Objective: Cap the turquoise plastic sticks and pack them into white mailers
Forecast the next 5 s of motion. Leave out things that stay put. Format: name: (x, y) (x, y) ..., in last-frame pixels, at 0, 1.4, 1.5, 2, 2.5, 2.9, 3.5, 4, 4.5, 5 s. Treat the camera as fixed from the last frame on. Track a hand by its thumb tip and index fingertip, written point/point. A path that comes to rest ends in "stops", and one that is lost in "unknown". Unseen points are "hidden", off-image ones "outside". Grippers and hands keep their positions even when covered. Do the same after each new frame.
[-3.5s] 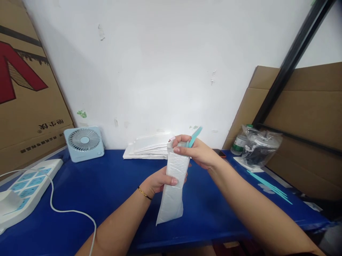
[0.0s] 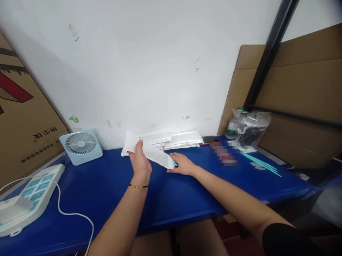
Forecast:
white bubble mailer: (150, 151) (119, 165) stops
left hand: (141, 141)/(134, 137) (167, 176)/(164, 162) (171, 175)/(166, 162) (164, 165)/(164, 165) (168, 161)/(167, 161) (168, 166)/(167, 166) (172, 166)/(169, 166) (165, 162)/(164, 162) (167, 164)/(165, 165) (169, 167)/(167, 168)
right hand: (170, 173)/(168, 157) (179, 155)/(177, 151) (179, 154)/(176, 153) (179, 158)/(177, 158) (180, 159)/(181, 159) (176, 162)/(176, 162) (178, 162)/(178, 161) (182, 158)/(183, 158) (181, 163)/(183, 162) (180, 167)/(181, 166)

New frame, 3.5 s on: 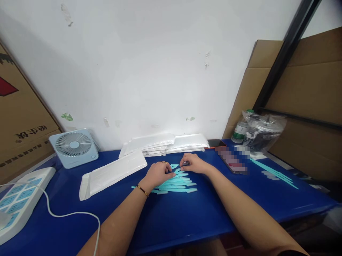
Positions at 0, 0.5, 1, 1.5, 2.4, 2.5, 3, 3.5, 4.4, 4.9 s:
turquoise plastic stick: hidden hidden hidden hidden hidden hidden hidden hidden (179, 182) (169, 173)
left hand: (175, 174)/(170, 172) (167, 168)/(166, 168) (168, 171)/(167, 172) (171, 175)/(169, 176) (170, 176)/(167, 177) (169, 174)/(166, 172) (172, 177)/(169, 177) (172, 179)/(169, 177) (174, 183)/(171, 182) (171, 181)/(168, 177)
right hand: (182, 169)/(181, 167) (185, 165)/(187, 164) (185, 170)/(186, 168) (183, 175)/(185, 173) (181, 174)/(184, 173) (185, 168)/(187, 167) (183, 175)/(186, 175) (188, 179)/(189, 176) (190, 182)/(191, 178) (191, 166)/(190, 166)

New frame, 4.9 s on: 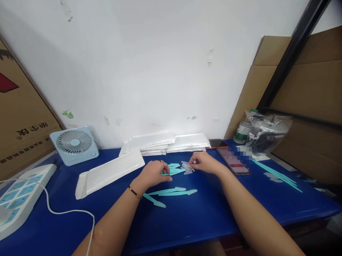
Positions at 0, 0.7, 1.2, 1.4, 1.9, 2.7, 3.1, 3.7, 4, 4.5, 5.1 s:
turquoise plastic stick: (150, 198) (150, 198) (150, 198) (150, 198) (153, 198) (161, 171) (165, 164) (165, 172) (169, 171) (177, 193) (177, 193)
turquoise plastic stick: (178, 193) (178, 193) (173, 177) (167, 172) hidden hidden hidden hidden hidden hidden hidden
turquoise plastic stick: (167, 191) (169, 171) hidden hidden hidden hidden hidden hidden hidden hidden hidden
clear plastic cap: hidden hidden hidden hidden (190, 159) (185, 158) (182, 159) (181, 162) (179, 166) (189, 196) (189, 196)
left hand: (171, 181)/(167, 176) (171, 175)/(169, 173) (171, 179)/(169, 180) (166, 172)/(164, 172) (150, 201)/(155, 197) (168, 166)/(167, 168) (168, 163)/(168, 170) (168, 166)/(169, 175) (171, 169)/(173, 178) (168, 177)/(167, 174) (165, 175)/(165, 175)
right hand: (191, 166)/(190, 166) (189, 167)/(190, 167) (187, 177)/(187, 176) (188, 166)/(188, 167) (189, 159)/(188, 161) (186, 160)/(184, 159) (185, 160)/(183, 158) (183, 160)/(182, 161) (180, 166)/(178, 166) (191, 175)/(189, 174) (196, 170)/(194, 171)

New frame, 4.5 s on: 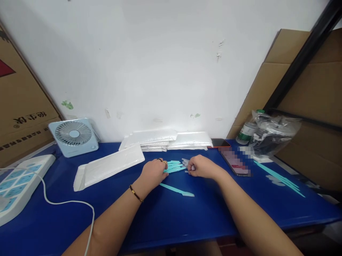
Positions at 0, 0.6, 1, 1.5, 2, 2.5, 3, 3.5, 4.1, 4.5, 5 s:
turquoise plastic stick: hidden (167, 172) (177, 191) (172, 179) (172, 178) hidden hidden hidden hidden hidden hidden
left hand: (168, 174)/(167, 171) (165, 172)/(165, 172) (178, 195)/(177, 194) (174, 175)/(173, 176) (171, 174)/(170, 176) (171, 170)/(171, 169) (170, 169)/(169, 173) (169, 171)/(168, 175) (167, 171)/(167, 171) (169, 171)/(168, 173) (169, 167)/(168, 163)
right hand: (192, 174)/(190, 173) (197, 169)/(195, 170) (199, 180)/(197, 179) (192, 170)/(191, 171) (187, 171)/(187, 172) (199, 166)/(197, 166) (195, 170)/(195, 170) (191, 170)/(189, 171) (186, 168)/(186, 167) (187, 170)/(187, 171) (195, 160)/(193, 161)

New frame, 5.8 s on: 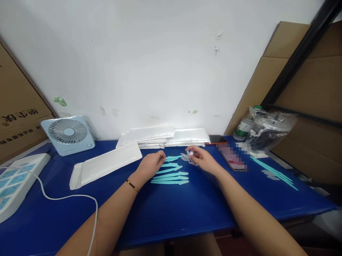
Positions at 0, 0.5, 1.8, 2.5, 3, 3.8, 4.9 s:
left hand: (165, 158)/(164, 161) (166, 160)/(166, 162) (165, 165)/(165, 167) (165, 165)/(163, 165) (165, 164)/(163, 165) (170, 169)/(168, 170) (166, 160)/(165, 162)
right hand: (189, 157)/(187, 152) (185, 158)/(188, 156) (187, 162)/(186, 163) (198, 157)/(196, 158) (191, 159)/(191, 160) (184, 167)/(184, 167) (183, 161)/(182, 161)

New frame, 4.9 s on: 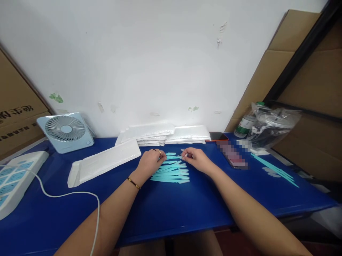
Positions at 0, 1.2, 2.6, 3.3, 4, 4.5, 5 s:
clear plastic cap: hidden hidden (184, 147) (186, 152) (186, 155) (192, 158) (186, 151)
right hand: (184, 159)/(182, 159) (188, 159)/(184, 159) (184, 150)/(183, 146) (185, 146)/(182, 148) (184, 151)/(182, 154) (192, 161)/(190, 160) (187, 151)/(184, 149)

